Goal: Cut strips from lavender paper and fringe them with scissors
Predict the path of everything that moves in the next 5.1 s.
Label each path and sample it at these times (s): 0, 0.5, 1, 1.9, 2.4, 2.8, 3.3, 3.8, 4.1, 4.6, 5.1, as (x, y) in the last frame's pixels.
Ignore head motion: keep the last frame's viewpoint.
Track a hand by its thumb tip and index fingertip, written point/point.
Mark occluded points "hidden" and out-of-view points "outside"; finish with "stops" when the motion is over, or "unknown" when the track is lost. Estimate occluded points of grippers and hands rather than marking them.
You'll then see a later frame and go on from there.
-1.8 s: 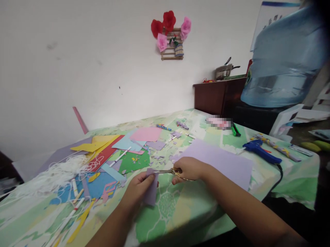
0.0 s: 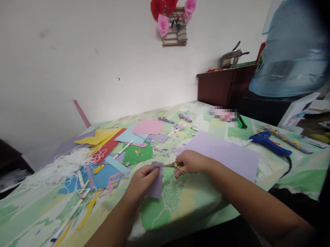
small fringed lavender paper strip: (157, 181) (159, 181) (151, 175) (156, 179) (157, 180) (157, 180) (157, 182) (158, 180) (157, 178) (151, 177) (155, 176)
left hand: (160, 169)/(162, 172) (160, 170)/(163, 169) (152, 164)/(154, 164) (159, 167)/(160, 169) (160, 167)/(161, 169) (160, 168)/(160, 172) (159, 169)/(160, 174) (160, 169)/(161, 172) (158, 168)/(160, 171) (153, 165)/(154, 169) (157, 166)/(158, 171)

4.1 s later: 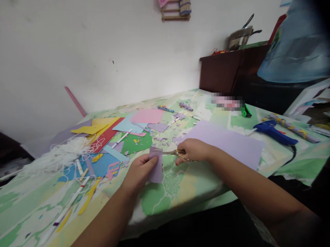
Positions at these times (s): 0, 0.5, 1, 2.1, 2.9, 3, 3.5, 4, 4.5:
small fringed lavender paper strip: (157, 167) (151, 166) (155, 165) (154, 164) (153, 165) (154, 166) (150, 165) (146, 166) (142, 163)
left hand: (158, 157)/(160, 159) (152, 154)/(153, 157) (157, 155)/(158, 160) (157, 155)/(157, 162) (156, 155)/(156, 162) (156, 155)/(157, 161) (151, 152)/(153, 156) (146, 154)/(149, 157) (145, 151)/(143, 153)
right hand: (176, 165)/(184, 158) (177, 166)/(185, 161) (174, 168)/(183, 163) (170, 170)/(180, 164) (169, 169)/(178, 162) (169, 168)/(178, 161) (172, 168)/(182, 161) (172, 169)/(181, 163) (173, 168)/(180, 160)

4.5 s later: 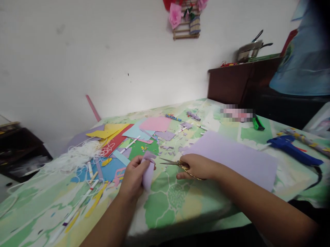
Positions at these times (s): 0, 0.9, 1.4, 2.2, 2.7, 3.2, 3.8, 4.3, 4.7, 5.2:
small fringed lavender paper strip: (148, 172) (151, 172) (154, 173) (153, 178) (153, 179) (153, 179) (156, 181) (156, 181) (156, 179) (154, 175)
gold-handled scissors: (179, 163) (180, 164) (179, 166) (178, 168) (178, 167) (178, 166) (178, 168) (177, 167) (178, 166) (184, 153)
left hand: (151, 160)/(149, 161) (154, 159)/(152, 153) (158, 161)/(150, 157) (157, 165)/(146, 161) (157, 166)/(146, 160) (157, 166)/(148, 161) (160, 167)/(150, 162) (160, 168)/(150, 163) (160, 167)/(156, 164) (156, 162)/(155, 159)
right hand: (179, 179)/(186, 171) (177, 175)/(186, 172) (176, 179)/(186, 173) (177, 183)/(187, 175) (178, 183)/(188, 175) (177, 181)/(189, 174) (176, 181)/(187, 174) (176, 183)/(187, 174) (177, 181)/(188, 173) (178, 160)/(190, 162)

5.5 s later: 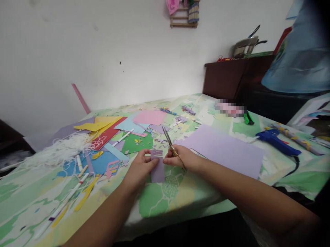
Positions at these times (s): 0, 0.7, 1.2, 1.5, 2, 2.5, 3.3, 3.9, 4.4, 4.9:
small fringed lavender paper strip: (158, 167) (154, 162) (159, 168) (145, 157) (154, 162) (155, 164) (154, 169) (155, 166) (154, 167) (150, 162)
gold-handled scissors: (173, 148) (179, 143) (179, 143) (176, 151) (172, 158) (172, 159) (173, 159) (173, 158) (173, 160) (175, 153)
left hand: (160, 158)/(155, 153) (159, 154)/(161, 156) (163, 159)/(164, 162) (148, 150)/(150, 153) (158, 154)/(158, 162) (159, 156)/(159, 164) (159, 159)/(158, 166) (156, 159)/(158, 163) (156, 160)/(158, 166) (152, 155)/(153, 158)
right hand: (164, 161)/(169, 160) (169, 150)/(169, 152) (172, 148)/(169, 153) (170, 161)/(182, 161) (169, 170)/(179, 167) (168, 172)/(179, 166) (170, 174)/(181, 166) (170, 173)/(181, 165) (170, 174)/(181, 167) (171, 164)/(182, 162)

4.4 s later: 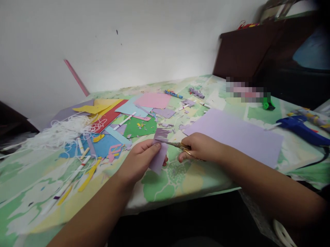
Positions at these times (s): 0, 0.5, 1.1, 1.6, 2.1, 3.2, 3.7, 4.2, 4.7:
small fringed lavender paper strip: (160, 152) (155, 147) (150, 144) (156, 148) (158, 149) (158, 149) (158, 151) (158, 155) (156, 144)
gold-handled scissors: (180, 145) (183, 139) (181, 143) (178, 145) (178, 146) (177, 145) (177, 145) (177, 145) (181, 141)
left hand: (161, 145)/(163, 152) (157, 140)/(159, 143) (154, 137)/(155, 141) (160, 142)/(161, 147) (161, 144)/(162, 148) (159, 144)/(161, 146) (162, 146)/(163, 150) (163, 148)/(165, 147) (157, 141)/(160, 142)
right hand: (177, 160)/(189, 153) (179, 150)/(190, 149) (178, 154)/(190, 152) (176, 157)/(187, 152) (175, 160)/(186, 153) (174, 159)/(185, 153) (174, 160)/(186, 153) (176, 160)/(187, 152) (177, 152)/(188, 151)

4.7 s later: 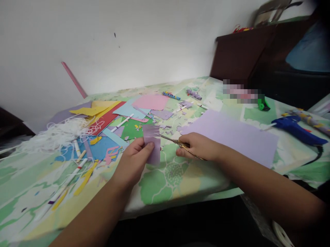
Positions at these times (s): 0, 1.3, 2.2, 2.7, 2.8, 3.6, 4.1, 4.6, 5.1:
small fringed lavender paper strip: (153, 145) (157, 149) (157, 149) (158, 150) (158, 150) (158, 149) (158, 151) (158, 151) (152, 146)
left hand: (154, 143)/(157, 143) (158, 145)/(160, 145) (157, 145)/(160, 146) (157, 147)/(161, 144) (157, 146)/(161, 142) (157, 145)/(161, 149) (158, 146)/(160, 152) (156, 148)/(161, 148) (151, 142)/(155, 145)
right hand: (175, 153)/(186, 152) (173, 163)/(185, 154) (174, 167)/(184, 154) (175, 163)/(185, 152) stops

